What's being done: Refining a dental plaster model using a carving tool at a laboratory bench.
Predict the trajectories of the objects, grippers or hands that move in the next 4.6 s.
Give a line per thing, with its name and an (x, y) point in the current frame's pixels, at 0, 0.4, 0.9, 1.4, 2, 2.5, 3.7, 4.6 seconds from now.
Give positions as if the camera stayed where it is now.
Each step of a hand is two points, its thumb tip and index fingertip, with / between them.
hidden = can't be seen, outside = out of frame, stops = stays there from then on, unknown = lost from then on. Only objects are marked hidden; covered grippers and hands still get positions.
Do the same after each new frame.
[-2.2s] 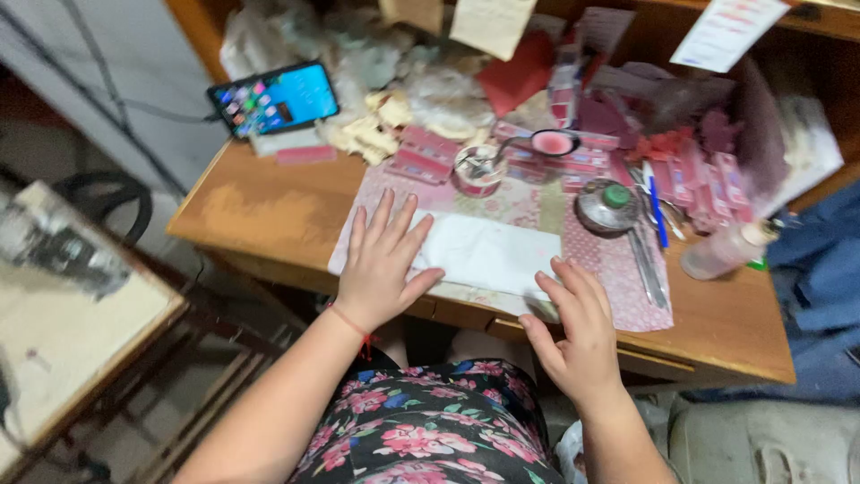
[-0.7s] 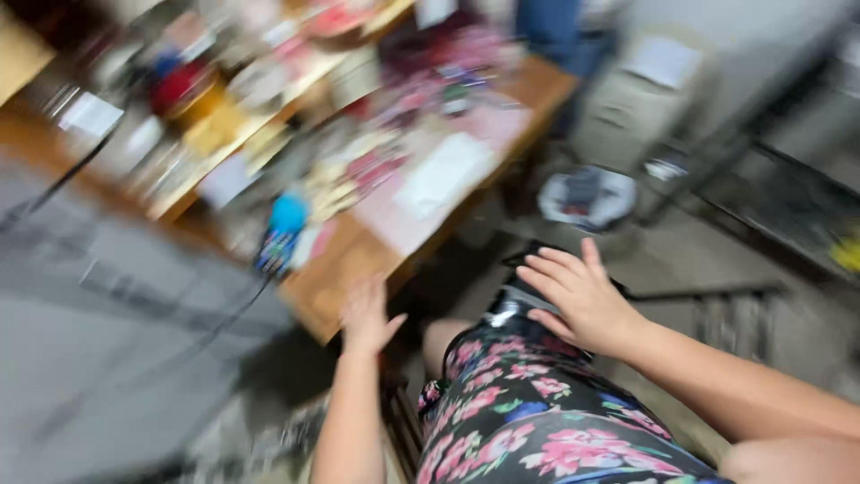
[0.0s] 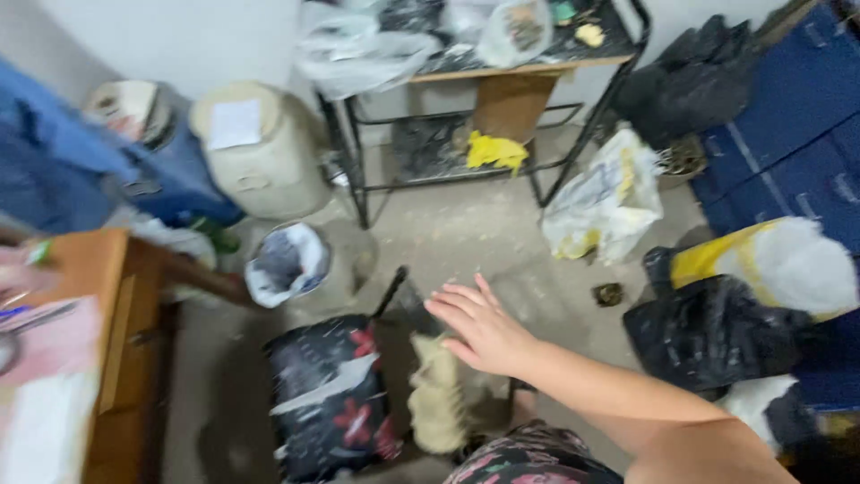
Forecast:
clear plastic bag with brass articulator and casts: (513, 30) (513, 30) (513, 30) (513, 30) (516, 33) (512, 39) (482, 483) outside
green dental cast on brass articulator: (572, 12) (572, 12) (572, 12) (564, 31) (575, 4) (567, 13) (448, 324) outside
left hand: (289, 449)/(253, 426) (454, 304)/(440, 289) (503, 178)/(496, 173) (510, 59)/(486, 49) (498, 49)/(478, 52) (504, 66)/(480, 75) (503, 474)/outside outside
right hand: (441, 345)/(428, 306) (602, 240)/(596, 210) (599, 108)/(595, 99) (578, 36)/(585, 33) (592, 16)/(597, 9) (585, 23)/(589, 19) (446, 294)/(448, 286) outside

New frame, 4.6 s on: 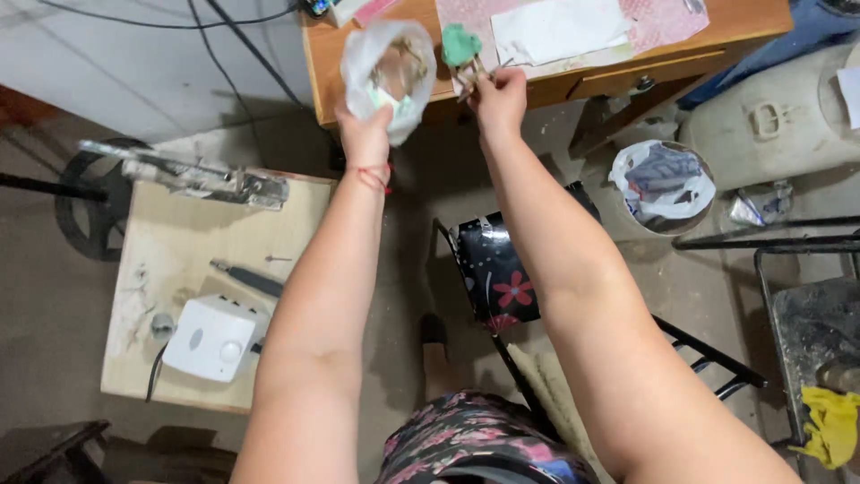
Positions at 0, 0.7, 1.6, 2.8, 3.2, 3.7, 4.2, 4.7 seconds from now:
clear plastic bag with brass articulator and casts: (390, 74) (376, 48) stops
green dental cast on brass articulator: (464, 54) (446, 45) stops
left hand: (388, 106)/(358, 94) (427, 198)/(395, 163) outside/(764, 469) outside outside outside outside outside
right hand: (482, 75)/(494, 78) (567, 228)/(564, 221) outside outside outside outside outside outside

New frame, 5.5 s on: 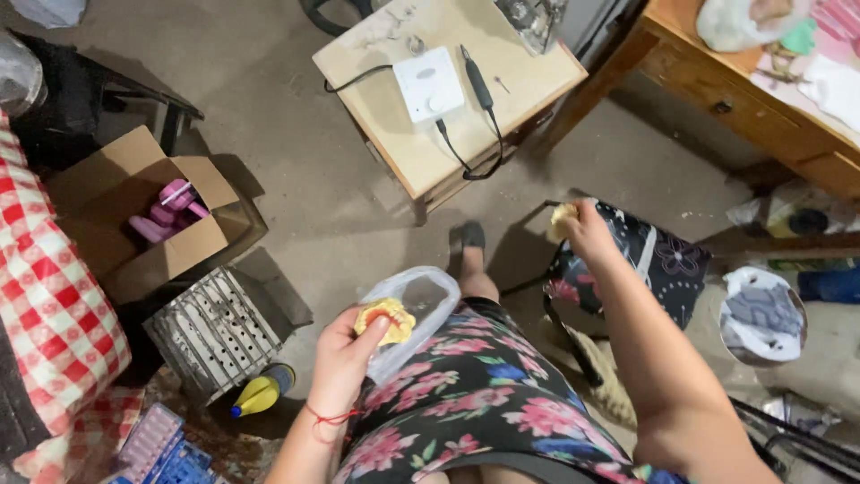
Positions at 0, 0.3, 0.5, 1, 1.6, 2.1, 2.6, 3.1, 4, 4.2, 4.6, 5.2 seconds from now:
clear plastic bag with green cast and paper note: (407, 316) (408, 201) (439, 149) (525, 115) (791, 74) outside outside outside outside stops
yellow dental plaster model: (384, 321) (391, 182) (423, 117) (524, 69) outside outside outside outside outside outside outside outside
pale cream dental cast: (562, 219) (510, 83) (483, 70) (487, 59) (487, 59) (487, 59) (487, 59) (487, 59) hidden hidden hidden hidden
pink partial denture: (382, 316) (387, 179) (416, 114) (522, 67) outside outside outside outside outside outside outside outside
left hand: (385, 322)/(386, 315) (380, 216)/(386, 218) (408, 167)/(412, 170) (489, 114)/(484, 117) (781, 83)/(773, 75) outside outside (859, 101)/outside (842, 66)/(844, 41) outside outside outside
right hand: (563, 220)/(566, 211) (513, 83)/(521, 78) (487, 74)/(488, 74) (602, 130)/(604, 119) (804, 75)/(849, 17) outside outside outside outside outside outside outside

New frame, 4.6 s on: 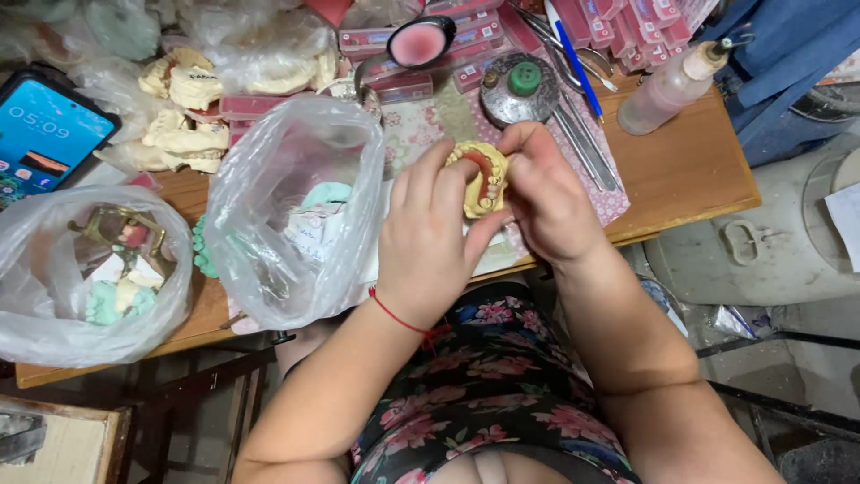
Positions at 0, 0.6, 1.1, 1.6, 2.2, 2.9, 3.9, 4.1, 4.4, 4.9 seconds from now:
yellow dental plaster model: (477, 177) (498, 162) (514, 175) (516, 177) (521, 203) (514, 187) (538, 185) (540, 185) (541, 185) (532, 179)
pink partial denture: (481, 169) (511, 160) (524, 170) (531, 179) (527, 203) (528, 189) (555, 198) (557, 198) (559, 197) (554, 188)
left hand: (507, 211)/(472, 166) (511, 195)/(501, 170) (529, 205)/(516, 185) (535, 221)/(511, 193) (519, 188)/(521, 161) (549, 228)/(510, 197) (549, 222)/(523, 200) (546, 226)/(526, 205) (554, 221)/(534, 206) (550, 223)/(537, 201)
right hand: (510, 161)/(503, 153) (538, 141)/(482, 119) (562, 135)/(493, 148) (570, 141)/(491, 145) (554, 145)/(501, 222) (556, 134)/(479, 163) (590, 146)/(509, 143) (588, 147)/(515, 147) (588, 148)/(516, 153) (579, 142)/(506, 146)

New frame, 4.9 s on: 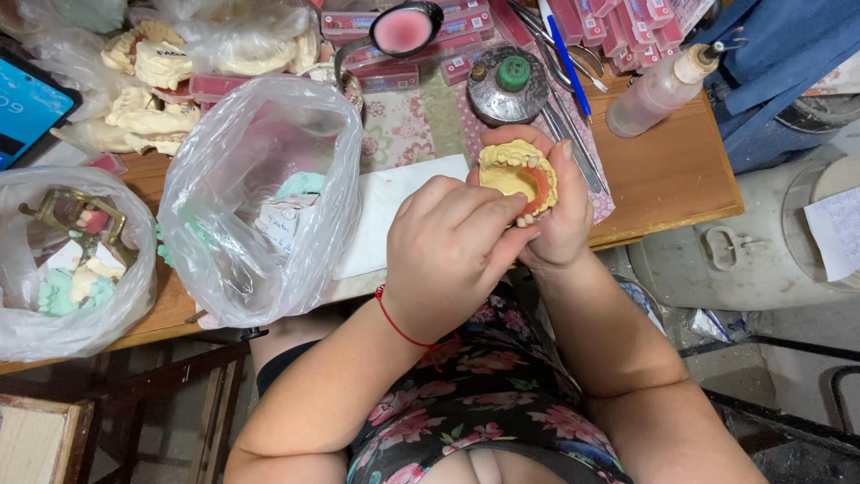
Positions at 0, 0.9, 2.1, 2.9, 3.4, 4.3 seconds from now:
yellow dental plaster model: (517, 179) (509, 184) (523, 185) (525, 186) (507, 236) (483, 241)
pink partial denture: (539, 188) (488, 214) (493, 227) (419, 187) (431, 196) (431, 196)
left hand: (534, 225)/(521, 201) (468, 228)/(466, 211) (468, 234)/(474, 215) (412, 207)/(416, 206) (513, 290)/(474, 169) (499, 297)/(473, 194)
right hand: (566, 143)/(493, 143) (536, 155)/(527, 151) (501, 238)/(507, 235) (526, 209)/(544, 166) (524, 268)/(528, 242) (576, 157)/(583, 150)

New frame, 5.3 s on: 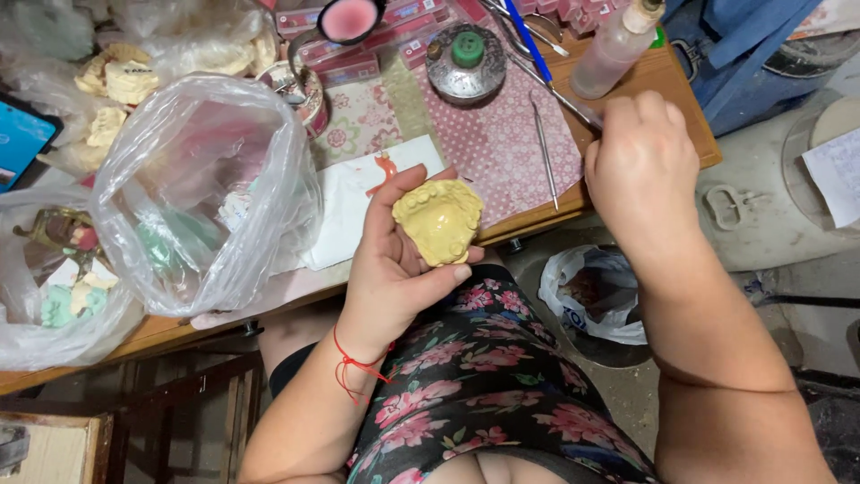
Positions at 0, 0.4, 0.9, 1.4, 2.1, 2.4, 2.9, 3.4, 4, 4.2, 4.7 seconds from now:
yellow dental plaster model: (438, 221) (443, 222) (463, 231) (495, 238) (502, 244) (501, 249) (496, 251) (479, 227) (430, 222) (417, 233) (374, 289)
flat metal carving knife: (530, 119) (536, 123) (538, 202) (554, 235) (547, 241) (543, 236) (536, 230) (531, 224) (520, 109) (557, 131) (557, 131)
wooden desk drawer: (516, 237) (516, 237) (516, 237) (516, 237) (516, 237) (516, 237) (516, 237) (516, 237) (516, 237) (516, 237) (525, 270)
left hand: (466, 273)/(422, 179) (466, 278)/(427, 173) (488, 291)/(452, 186) (522, 293)/(487, 205) (536, 295)/(494, 210) (540, 295)/(494, 216) (535, 291)/(489, 219) (522, 267)/(472, 195) (458, 274)/(421, 185) (427, 287)/(421, 200) (396, 346)/(365, 248)
right hand: (612, 143)/(616, 126) (563, 143)/(570, 138) (555, 217)/(541, 195) (553, 237)/(544, 243) (538, 245)/(559, 257) (540, 245)/(557, 260) (533, 246)/(551, 263) (544, 221)/(552, 216) (544, 120)/(532, 94) (558, 230)/(550, 238) (541, 315)/(528, 301)

